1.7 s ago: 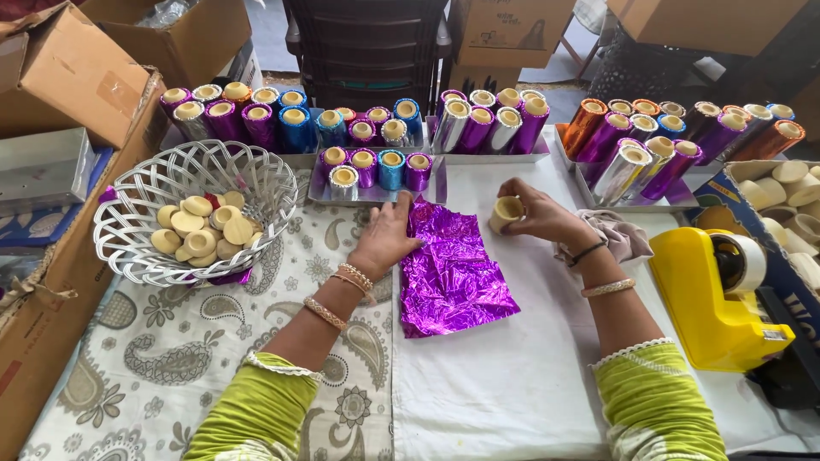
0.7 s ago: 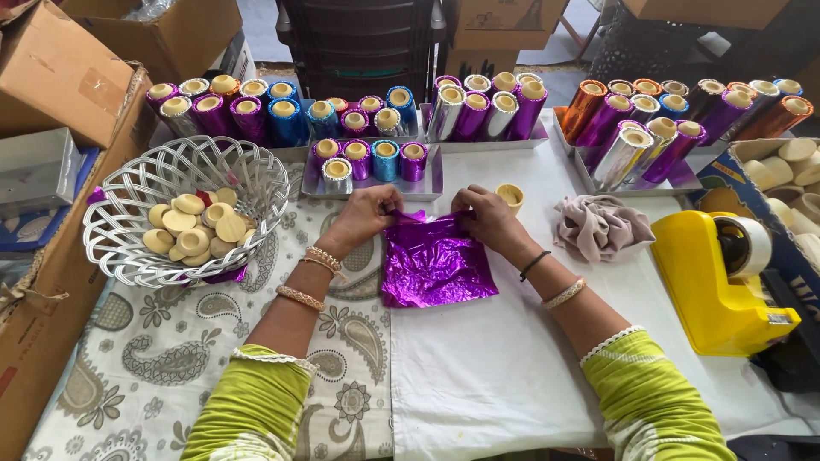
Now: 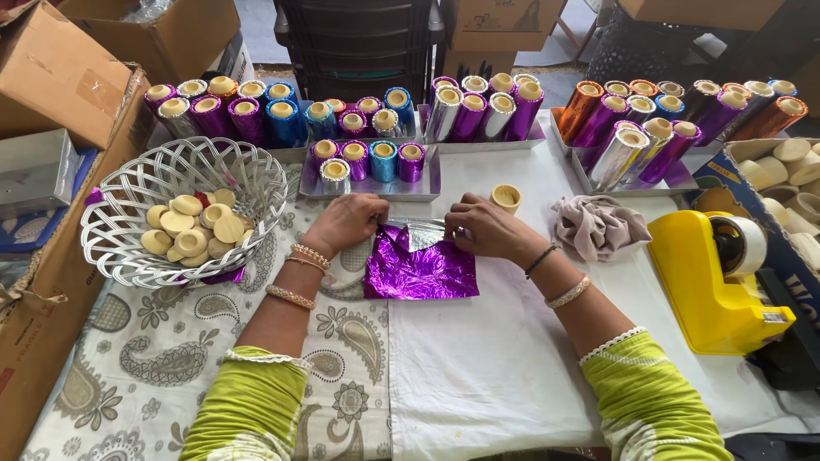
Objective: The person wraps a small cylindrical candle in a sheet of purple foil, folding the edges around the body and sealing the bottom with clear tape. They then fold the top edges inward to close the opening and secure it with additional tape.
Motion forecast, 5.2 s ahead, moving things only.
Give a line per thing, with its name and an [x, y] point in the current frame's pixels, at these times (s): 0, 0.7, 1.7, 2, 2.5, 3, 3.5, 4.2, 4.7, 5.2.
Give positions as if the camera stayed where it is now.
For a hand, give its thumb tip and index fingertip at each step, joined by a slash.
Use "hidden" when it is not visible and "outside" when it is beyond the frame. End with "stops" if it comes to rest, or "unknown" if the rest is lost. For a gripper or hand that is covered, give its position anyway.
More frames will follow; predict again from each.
purple foil sheet: [422, 261] [416, 259] [415, 260] [414, 260] [417, 265] [412, 263] [445, 253] [445, 259] [442, 263] [441, 264]
small cream cylindrical candle: [505, 200] [505, 200] [505, 200] [505, 200] [505, 200] [505, 200] [498, 207] [452, 207] [439, 234] [438, 239]
left hand: [376, 218]/[379, 218] [366, 226]/[345, 234] [373, 217]/[376, 214] [374, 219]/[376, 211] [400, 247]/[416, 227] [402, 253]/[413, 229] [426, 244]/[423, 237] [417, 254]/[418, 230] [417, 252]/[421, 216] [403, 223]/[412, 210]
right hand: [456, 238]/[451, 234] [440, 240]/[435, 227] [431, 248]/[435, 227] [431, 249]/[436, 227] [436, 248]/[434, 227] [447, 228]/[439, 209] [490, 220]/[487, 177] [447, 223]/[449, 184] [439, 235]/[433, 214] [442, 242]/[436, 223]

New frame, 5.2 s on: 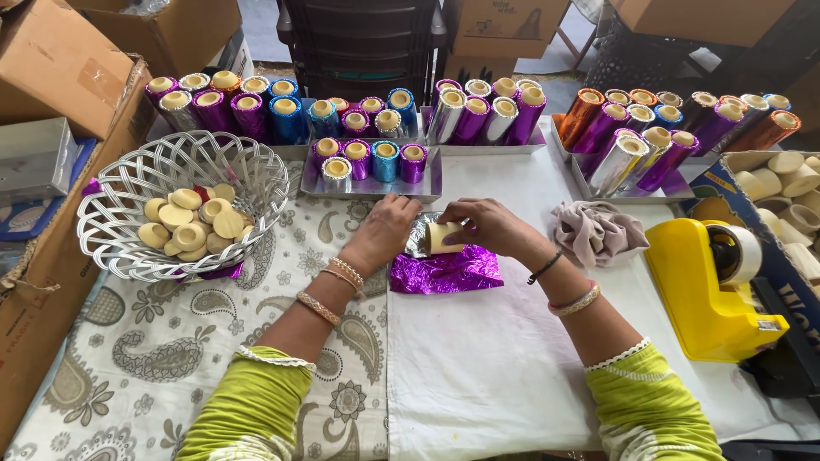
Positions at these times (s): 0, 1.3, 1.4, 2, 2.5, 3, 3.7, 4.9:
purple foil sheet: [443, 262] [448, 262] [448, 264] [446, 263] [450, 266] [445, 270] [461, 263] [459, 264]
left hand: [407, 220]/[417, 208] [425, 233]/[429, 214] [445, 254]/[445, 215] [436, 255]/[441, 227] [439, 261]/[443, 233] [435, 265]/[437, 239] [433, 258]/[434, 247] [436, 261]/[440, 241]
right hand: [447, 240]/[441, 221] [453, 230]/[452, 223] [453, 229]/[450, 223] [454, 240]/[453, 225] [477, 233]/[484, 228] [466, 252]/[453, 225] [604, 275]/[608, 265] [767, 295]/[769, 297]

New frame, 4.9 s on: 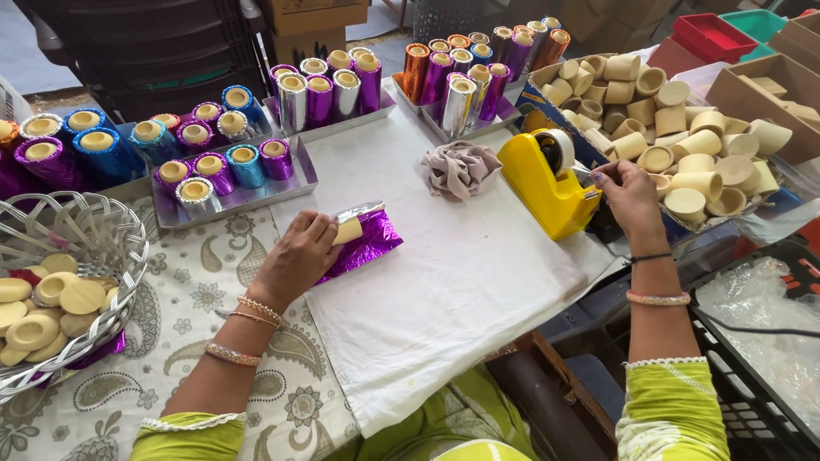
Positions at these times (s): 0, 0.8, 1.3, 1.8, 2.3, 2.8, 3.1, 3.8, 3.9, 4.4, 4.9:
purple foil sheet: [363, 241] [363, 240] [364, 244] [360, 248] [352, 256] [353, 256] stops
piece of clear tape: [583, 170] [592, 197] [581, 232] [368, 209] [345, 218] hidden hidden hidden hidden hidden hidden
right hand: [593, 174]/[595, 175] [601, 197]/[603, 199] [586, 224]/[589, 225] [371, 206]/[370, 207] [344, 208]/[350, 213] [347, 213]/[356, 214] [349, 219]/[355, 217] [348, 211]/[352, 215] [349, 213]/[352, 215] [352, 215]/[360, 202] [354, 227]/[356, 218]

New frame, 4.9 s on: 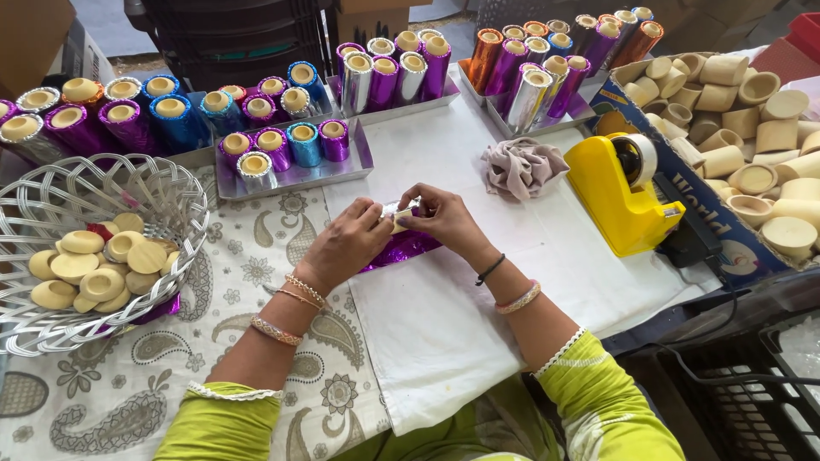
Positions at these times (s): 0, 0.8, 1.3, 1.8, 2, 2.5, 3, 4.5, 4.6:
purple foil sheet: [402, 243] [398, 242] [410, 234] [408, 234] [409, 234] [407, 228] [399, 222] [404, 223] [405, 221]
left hand: [384, 234]/[388, 219] [384, 235]/[387, 210] [385, 232]/[391, 211] [382, 230]/[389, 210] [381, 229]/[389, 210] [388, 232]/[388, 212] [403, 271]/[391, 214] [387, 221]/[389, 212] [385, 223]/[390, 214]
right hand: [401, 218]/[404, 209] [403, 221]/[397, 199] [430, 188]/[426, 190] [428, 192]/[426, 188] [432, 186]/[425, 183] [424, 194]/[419, 190] [408, 244]/[405, 224] [399, 215]/[399, 202] [401, 216]/[403, 203]

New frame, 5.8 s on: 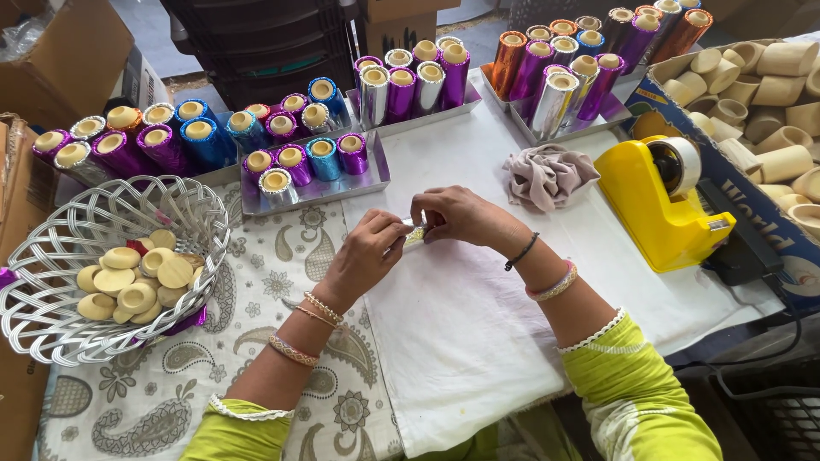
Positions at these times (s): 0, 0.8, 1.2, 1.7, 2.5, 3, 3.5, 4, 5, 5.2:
left hand: [404, 239]/[410, 228] [405, 242]/[411, 231] [404, 239]/[411, 225] [405, 238]/[407, 232] [396, 244]/[392, 240] [408, 251]/[393, 235] [405, 251]/[385, 240] [401, 244]/[390, 242] [395, 233]/[393, 230] [392, 233]/[390, 226]
right hand: [422, 243]/[420, 220] [420, 229]/[421, 219] [416, 236]/[422, 225] [415, 231]/[422, 225] stops

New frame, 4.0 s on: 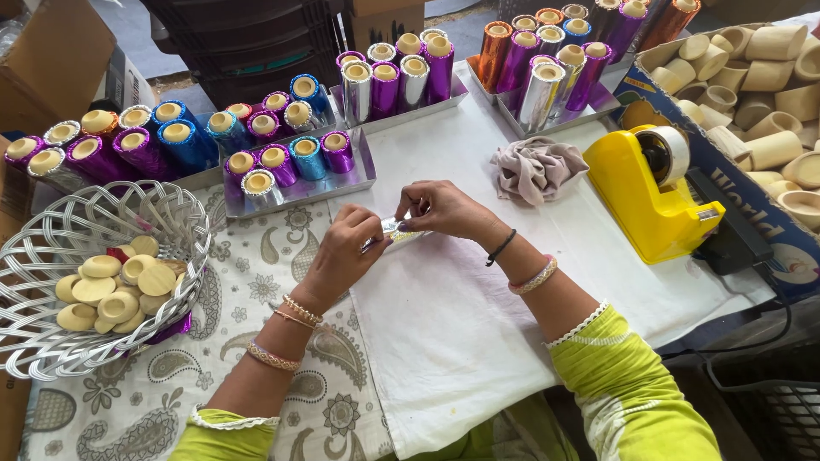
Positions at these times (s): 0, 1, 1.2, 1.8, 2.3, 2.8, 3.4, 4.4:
left hand: [390, 240]/[378, 239] [383, 229]/[382, 227] [381, 230]/[378, 223] [383, 231]/[397, 225] stops
right hand: [404, 228]/[401, 220] [406, 225]/[402, 217] [405, 223]/[410, 217] [410, 219]/[413, 217] [416, 235]/[401, 208] [492, 167]/[504, 160] [708, 199]/[713, 202] [716, 197]/[744, 182]

